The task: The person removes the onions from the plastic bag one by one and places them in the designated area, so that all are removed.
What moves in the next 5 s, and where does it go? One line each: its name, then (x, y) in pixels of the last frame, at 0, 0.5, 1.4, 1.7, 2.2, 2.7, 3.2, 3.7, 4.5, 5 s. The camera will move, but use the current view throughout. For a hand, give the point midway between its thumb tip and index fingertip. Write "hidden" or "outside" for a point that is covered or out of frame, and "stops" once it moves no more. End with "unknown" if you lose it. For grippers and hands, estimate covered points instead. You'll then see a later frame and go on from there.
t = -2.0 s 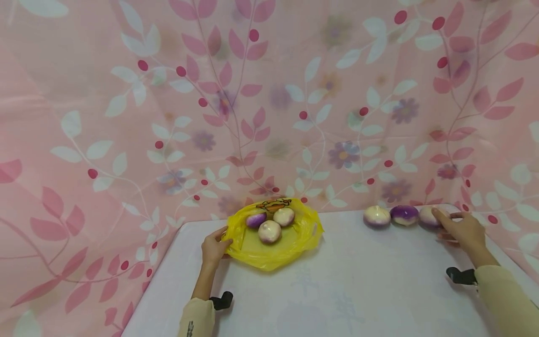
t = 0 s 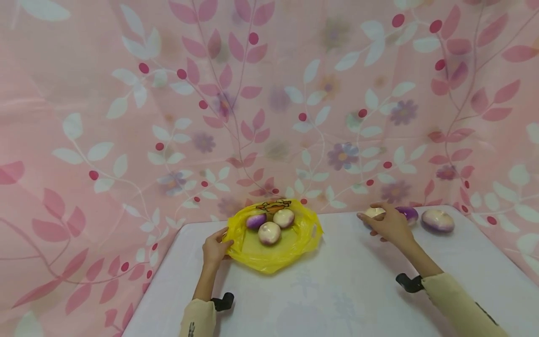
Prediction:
right hand: (365, 210) (337, 214) (297, 220) (287, 222) (275, 223) (270, 226) stops

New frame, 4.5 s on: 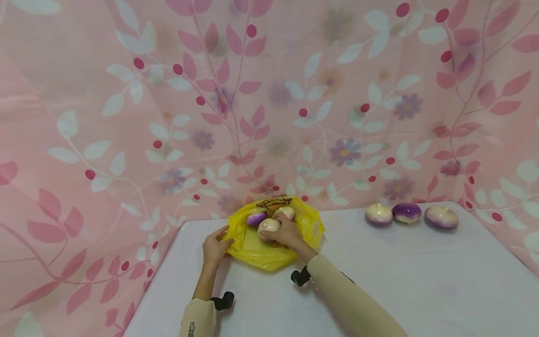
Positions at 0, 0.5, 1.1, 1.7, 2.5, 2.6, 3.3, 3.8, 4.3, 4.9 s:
white and purple onion: (269, 229) (272, 226) (285, 227) (301, 227) (332, 229) (336, 229) (364, 234) (376, 236) (381, 237) (384, 236)
right hand: (265, 226) (268, 223) (279, 222) (298, 223) (330, 224) (334, 224) (363, 228) (375, 231) (381, 232) (388, 230)

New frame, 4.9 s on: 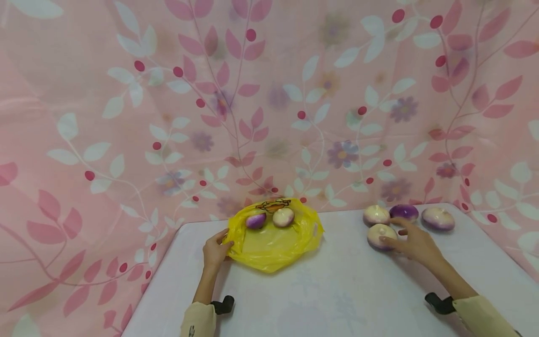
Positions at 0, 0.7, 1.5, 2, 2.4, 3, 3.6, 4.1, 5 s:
right hand: (385, 230) (371, 218) (330, 218) (311, 214) (297, 213) (289, 214) (286, 216) (282, 219) (282, 222)

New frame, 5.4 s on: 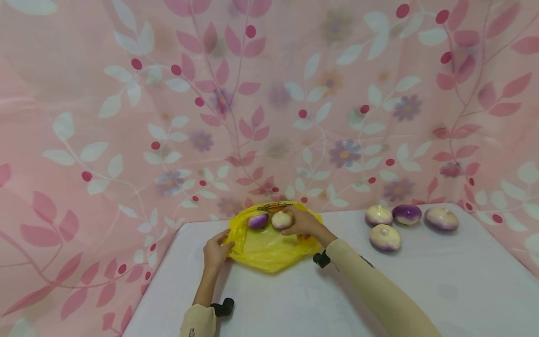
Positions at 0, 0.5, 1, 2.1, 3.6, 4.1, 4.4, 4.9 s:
white and purple onion: (282, 221) (281, 221) (281, 222) (282, 222) (306, 220) (337, 217) (354, 215) (385, 214)
right hand: (281, 223) (280, 224) (279, 224) (280, 222) (306, 218) (339, 215) (357, 213) (389, 212)

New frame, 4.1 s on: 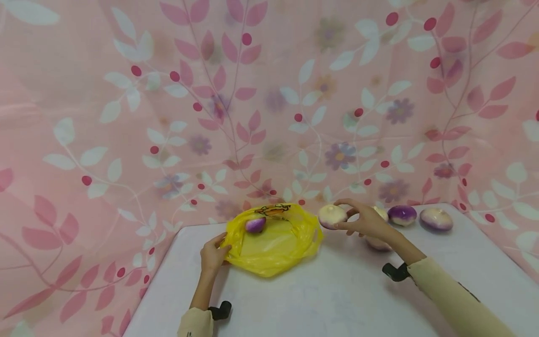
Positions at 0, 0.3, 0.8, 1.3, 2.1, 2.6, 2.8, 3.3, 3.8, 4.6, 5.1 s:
white and purple onion: (333, 217) (349, 215) (379, 214) (404, 224) (414, 236) stops
left hand: (226, 240) (226, 241) (225, 242) (225, 242) (226, 242) (227, 242) (227, 242) (226, 240) (226, 235) (231, 228) (231, 224)
right hand: (334, 216) (352, 214) (383, 212) (410, 223) (420, 235) (423, 235) (426, 233) (412, 225) (391, 221) (374, 221) (368, 221)

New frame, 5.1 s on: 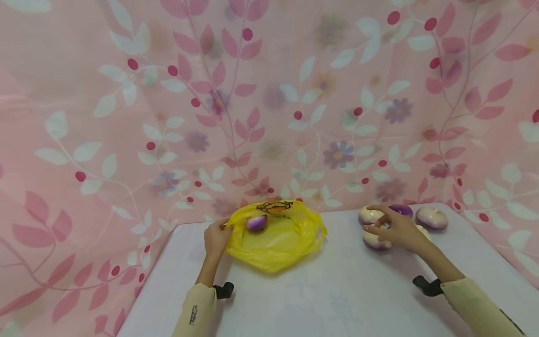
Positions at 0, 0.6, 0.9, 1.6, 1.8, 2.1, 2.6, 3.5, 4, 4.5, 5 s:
mostly purple onion: (256, 222) (256, 222) (256, 222) (256, 222) (256, 222) (256, 222) (256, 222) (277, 246) (278, 246) (283, 241) (297, 233)
right hand: (366, 220) (362, 219) (352, 222) (320, 227) (310, 228) (297, 232) (285, 235) (276, 241) (275, 245) (280, 240) (295, 230)

